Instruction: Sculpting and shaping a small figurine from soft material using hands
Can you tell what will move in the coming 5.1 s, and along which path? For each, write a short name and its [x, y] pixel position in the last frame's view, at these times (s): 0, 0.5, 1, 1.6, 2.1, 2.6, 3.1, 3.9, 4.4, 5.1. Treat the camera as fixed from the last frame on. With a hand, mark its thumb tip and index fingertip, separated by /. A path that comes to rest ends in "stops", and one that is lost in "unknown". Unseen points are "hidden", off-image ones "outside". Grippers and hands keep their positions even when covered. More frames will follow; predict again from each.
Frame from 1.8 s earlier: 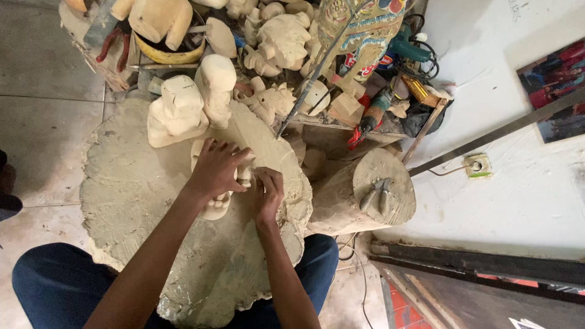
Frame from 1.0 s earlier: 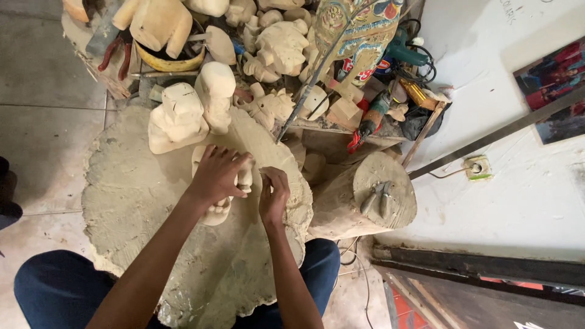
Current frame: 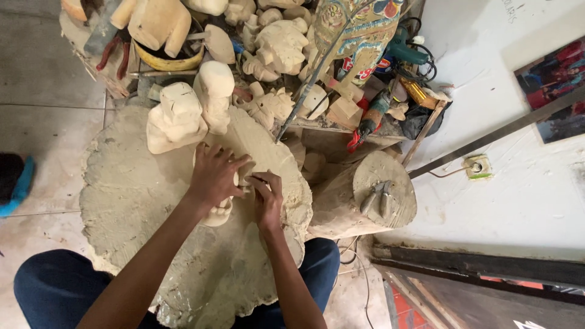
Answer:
right hand: [254, 180]/[247, 179] [250, 181]/[243, 179] [253, 181]/[247, 178] [264, 182]/[256, 178] [265, 179]/[258, 175] [262, 179]/[256, 176] [260, 182]/[252, 179] [258, 184]/[251, 182] [262, 181]/[255, 181] [263, 182]/[257, 179]

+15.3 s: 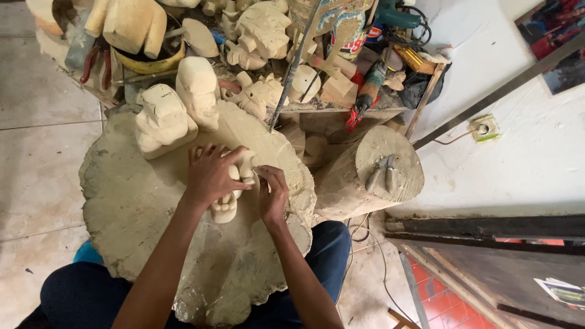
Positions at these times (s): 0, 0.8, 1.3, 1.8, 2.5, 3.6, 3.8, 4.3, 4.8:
small carved wooden figurine: [227, 181] [226, 182] [227, 181] [226, 182] [228, 179] [231, 176] [232, 177] [238, 177] [238, 179]
left hand: [248, 188]/[246, 151] [248, 187]/[245, 152] [249, 185]/[245, 151] [249, 188]/[247, 153] [251, 188]/[244, 148] [252, 183]/[247, 142] [252, 184]/[246, 141] [245, 187]/[235, 138] [244, 187]/[235, 144]

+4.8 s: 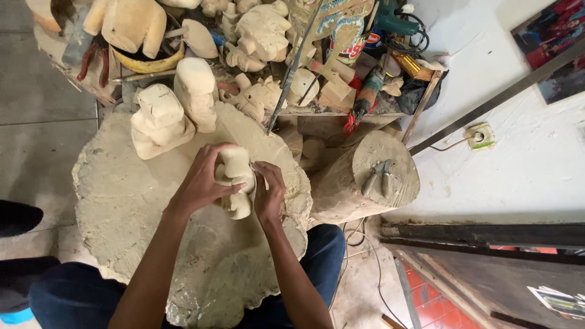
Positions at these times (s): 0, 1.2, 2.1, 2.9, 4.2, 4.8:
right hand: [258, 170]/[252, 168] [253, 166]/[245, 162] [258, 170]/[253, 167] [253, 176]/[245, 173] [269, 166]/[262, 163] [256, 171]/[249, 168]

